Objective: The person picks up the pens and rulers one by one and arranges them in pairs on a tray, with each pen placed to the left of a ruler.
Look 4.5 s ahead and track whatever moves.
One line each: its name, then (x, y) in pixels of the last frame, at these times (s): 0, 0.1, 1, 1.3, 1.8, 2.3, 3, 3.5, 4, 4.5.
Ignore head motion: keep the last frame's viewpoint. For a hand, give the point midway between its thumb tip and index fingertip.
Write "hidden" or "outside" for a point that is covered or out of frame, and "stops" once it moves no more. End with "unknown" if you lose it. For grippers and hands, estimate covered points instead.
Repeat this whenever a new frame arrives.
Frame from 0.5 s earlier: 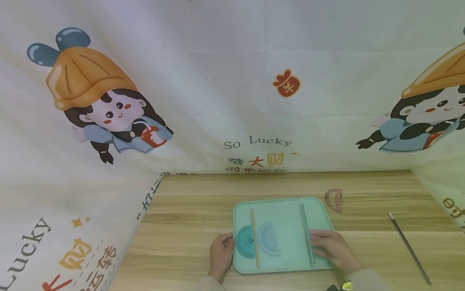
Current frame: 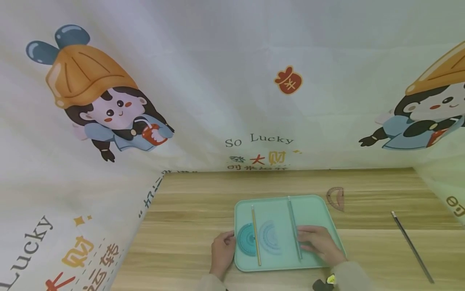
light blue pencil: (294, 229) (292, 229) (285, 234) stops
right hand: (288, 227) (286, 227) (279, 231) (278, 233) (279, 233) (278, 234) (291, 225) (309, 216) (320, 210) (325, 206)

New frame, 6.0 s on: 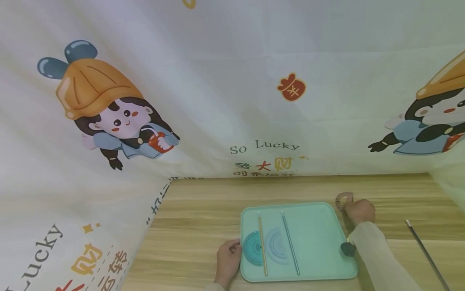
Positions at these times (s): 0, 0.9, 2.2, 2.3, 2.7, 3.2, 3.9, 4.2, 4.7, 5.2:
pink translucent protractor: (344, 203) (343, 204) (343, 206) (342, 205) (342, 204) (336, 208) (315, 228) (308, 233) (303, 238) (303, 240)
right hand: (336, 201) (337, 202) (334, 204) (334, 204) (334, 204) (327, 208) (311, 227) (305, 233) (300, 237) (301, 238)

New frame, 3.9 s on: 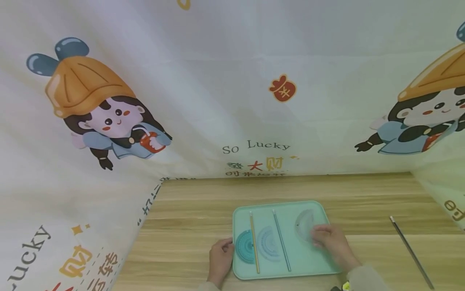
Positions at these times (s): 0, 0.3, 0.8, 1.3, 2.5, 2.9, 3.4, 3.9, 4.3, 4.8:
pink translucent protractor: (305, 226) (299, 230) (294, 236) stops
right hand: (301, 225) (296, 231) (291, 235) (292, 236) (292, 237) (295, 235) (308, 236) (330, 241) (353, 247) (382, 251)

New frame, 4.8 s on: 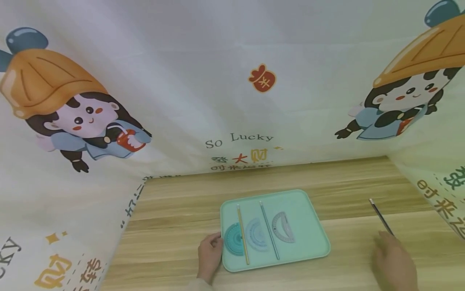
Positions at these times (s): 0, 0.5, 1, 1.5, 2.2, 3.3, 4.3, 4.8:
black pencil: (389, 230) (390, 231) (394, 232) (385, 232) hidden (329, 221) (304, 221) (301, 228)
right hand: (363, 234) (372, 237) (379, 243) (372, 241) unknown

